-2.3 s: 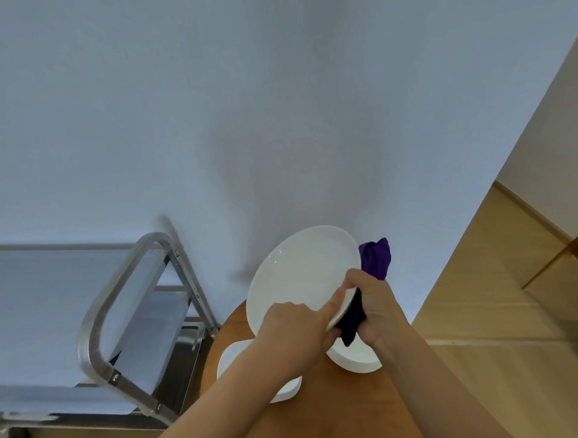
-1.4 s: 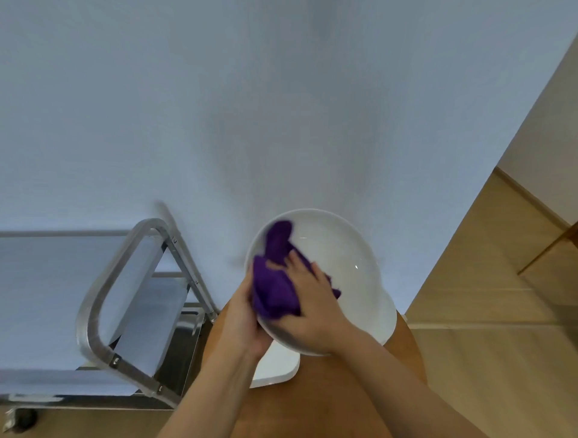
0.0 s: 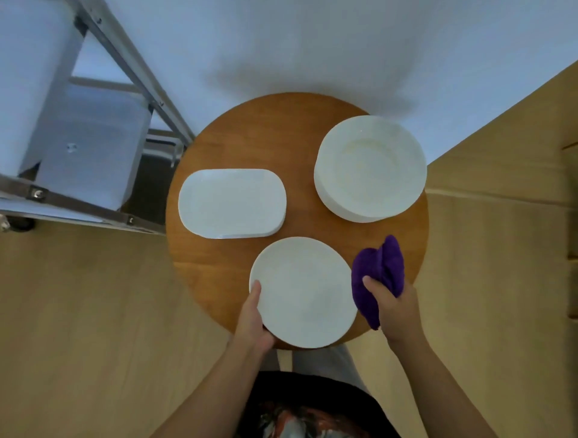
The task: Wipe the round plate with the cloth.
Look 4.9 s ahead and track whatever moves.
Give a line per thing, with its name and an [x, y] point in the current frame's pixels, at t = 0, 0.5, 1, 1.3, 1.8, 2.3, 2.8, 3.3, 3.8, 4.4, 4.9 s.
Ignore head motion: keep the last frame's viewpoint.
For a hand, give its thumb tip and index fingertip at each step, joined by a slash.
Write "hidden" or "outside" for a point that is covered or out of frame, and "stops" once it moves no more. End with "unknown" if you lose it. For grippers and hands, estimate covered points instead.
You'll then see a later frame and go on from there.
purple cloth: [378, 274] [372, 260] [390, 232] [405, 231] [426, 225] [397, 191] [377, 185] [291, 247] [266, 247] [298, 224] [280, 259]
round white plate: [304, 292] [317, 276] [325, 285] stops
round white plate: [371, 166] [371, 166] [371, 166] [371, 168] [373, 158] [375, 166] [368, 208] [302, 198] [284, 220] [263, 216] [261, 203]
left hand: [260, 276]/[275, 274] [280, 274]/[280, 299] [343, 177]/[325, 195] [330, 181]/[314, 189] [327, 156]/[332, 169] [325, 149]/[338, 153] [314, 182]/[329, 178] [239, 182]/[259, 184] [219, 187]/[250, 195] [202, 175]/[225, 183] [214, 162]/[239, 181]
right hand: [359, 276]/[368, 265] [351, 265]/[365, 252] [370, 234]/[387, 222] [388, 234]/[401, 223] [407, 227]/[421, 214] [373, 197]/[411, 169] [341, 183]/[383, 149] [273, 273]/[261, 257] [248, 260]/[248, 216] [271, 235]/[291, 190] [249, 267]/[261, 238]

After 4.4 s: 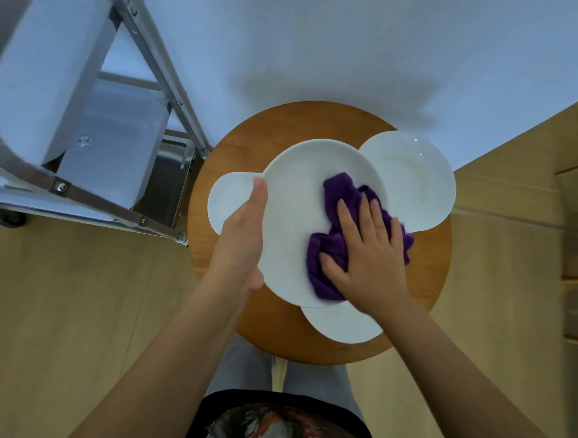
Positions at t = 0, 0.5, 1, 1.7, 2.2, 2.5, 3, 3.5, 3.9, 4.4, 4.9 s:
purple cloth: [348, 233] [332, 269] [385, 275] [311, 247] [364, 217] [361, 232] [389, 221] [364, 257] [378, 234] [378, 272] [441, 298]
round white plate: [323, 222] [317, 209] [313, 235] [278, 259] [297, 223] [302, 212] [324, 246] [308, 234] [333, 233] [328, 230] [350, 294]
left hand: [260, 176]/[279, 185] [286, 162]/[297, 184] [272, 238]/[270, 218] [289, 271]/[289, 228] [275, 240]/[276, 187] [279, 231]/[270, 187] [297, 195]/[313, 192] [314, 232]/[303, 211] [370, 259]/[385, 251] [357, 278]/[363, 267] [381, 357]/[384, 292]
right hand: [321, 243]/[339, 197] [299, 275]/[311, 246] [345, 280]/[350, 246] [298, 278]/[284, 171] [340, 239]/[381, 165] [351, 230]/[381, 205] [381, 209]/[376, 199] [361, 238]/[372, 235] [385, 207]/[365, 211] [398, 243]/[359, 232] [406, 314]/[417, 303]

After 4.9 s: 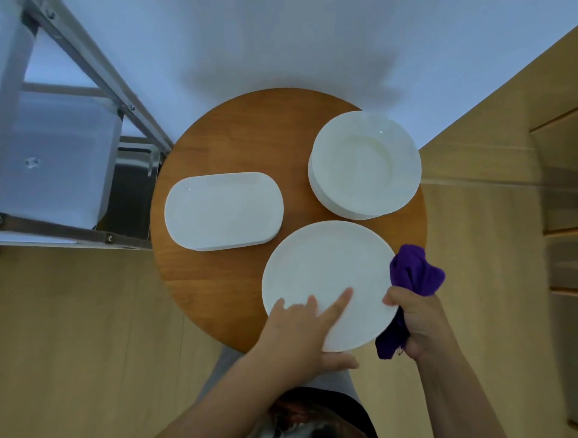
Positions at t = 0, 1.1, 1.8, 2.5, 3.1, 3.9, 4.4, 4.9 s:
purple cloth: [412, 282] [388, 266] [429, 197] [416, 181] [395, 184] [334, 250] [353, 243] [351, 199]
round white plate: [331, 284] [320, 280] [326, 301] stops
round white plate: [367, 163] [367, 163] [369, 164] [370, 162] [378, 195] [336, 199] [333, 239] [340, 239]
left hand: [356, 352]/[353, 284] [271, 294]/[270, 291] [339, 185]/[327, 200] [330, 158]/[331, 156] [332, 185]/[331, 174] [269, 181]/[282, 179] [283, 192]/[301, 191] [290, 195]/[309, 195]
right hand: [380, 303]/[388, 291] [369, 286]/[386, 274] [396, 208]/[425, 192] [384, 207]/[413, 165] [372, 168]/[429, 148] [317, 272]/[291, 250] [353, 248]/[347, 214] [321, 237]/[321, 190]

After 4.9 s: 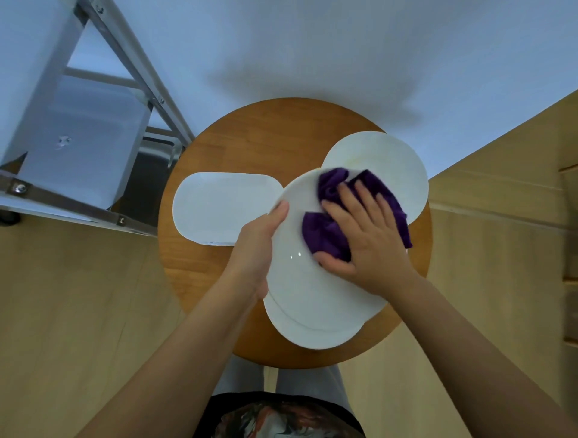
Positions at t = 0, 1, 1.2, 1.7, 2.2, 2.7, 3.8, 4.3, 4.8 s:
purple cloth: [350, 212] [409, 238] [421, 250] [426, 220] [319, 255] [371, 245] [369, 244] [351, 250] [369, 251]
round white plate: [332, 249] [344, 214] [335, 236] [292, 229] [285, 264] [312, 229] [316, 234] [311, 219] [323, 244]
left hand: [289, 200]/[308, 202] [269, 188]/[263, 195] [271, 213]/[286, 218] [272, 224]/[265, 197] [302, 261]/[303, 228] [303, 240]/[300, 189] [299, 210]/[309, 198] [342, 240]/[364, 230] [332, 243]/[344, 219]
right hand: [316, 245]/[322, 200] [328, 269]/[378, 201] [359, 264]/[371, 221] [408, 235]/[413, 195] [306, 276]/[297, 178] [377, 225]/[372, 188] [366, 232]/[367, 221] [353, 231]/[353, 219] [364, 227]/[366, 243]

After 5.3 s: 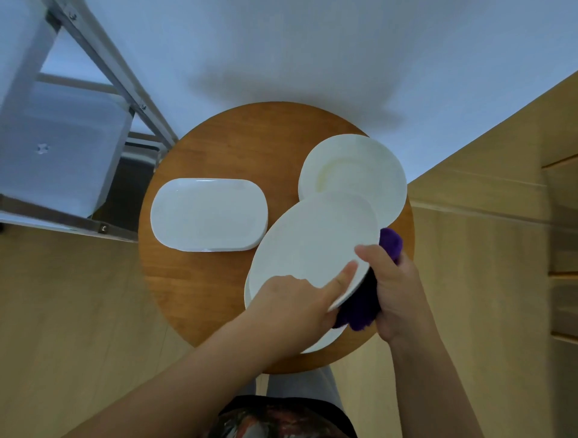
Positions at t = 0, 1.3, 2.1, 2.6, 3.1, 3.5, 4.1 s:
purple cloth: [368, 289] [379, 296] [371, 246] [390, 226] [446, 195] [382, 196] [311, 192]
round white plate: [313, 256] [297, 299] [301, 304] stops
round white plate: [353, 181] [353, 181] [353, 181] [364, 176] [370, 165] [382, 174] [341, 185]
left hand: [350, 303]/[364, 251] [245, 294]/[248, 281] [307, 205]/[299, 217] [311, 197]/[303, 199] [311, 163]/[310, 168] [311, 171]/[330, 178] [270, 170]/[297, 177]
right hand: [344, 245]/[356, 237] [376, 280]/[389, 275] [363, 238]/[377, 229] [388, 212]/[402, 204] [437, 193]/[469, 180] [350, 180]/[397, 169] [281, 214]/[283, 172]

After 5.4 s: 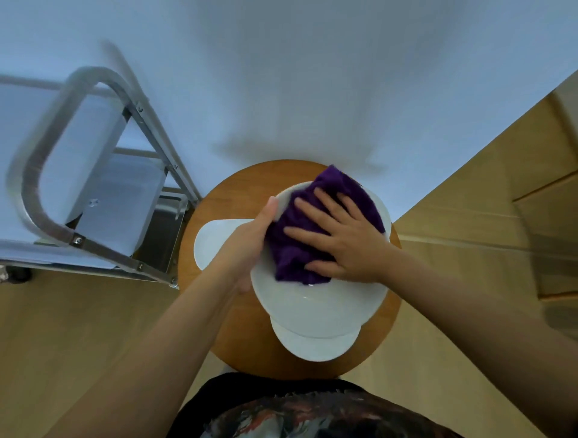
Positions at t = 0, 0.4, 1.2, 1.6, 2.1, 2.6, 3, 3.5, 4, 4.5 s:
purple cloth: [318, 221] [317, 244] [344, 285] [379, 165] [313, 216] [384, 197] [395, 206] [403, 193] [373, 213] [361, 197]
round white plate: [320, 260] [315, 212] [295, 201] [292, 219] [280, 275] [327, 225] [343, 193] [347, 233] [347, 197] [329, 183]
left hand: [278, 196]/[297, 214] [259, 172]/[275, 193] [260, 201]/[259, 181] [294, 213]/[283, 181] [304, 222]/[301, 204] [296, 222]/[301, 174] [326, 203]/[294, 167] [289, 171]/[312, 169] [343, 192]/[338, 181] [336, 173]/[339, 167]
right hand: [303, 258]/[286, 221] [276, 284]/[292, 218] [332, 230]/[335, 212] [376, 185]/[348, 169] [324, 247]/[306, 151] [372, 208]/[392, 156] [390, 197]/[392, 192] [412, 175]/[407, 164] [383, 198]/[396, 182] [337, 202]/[359, 158]

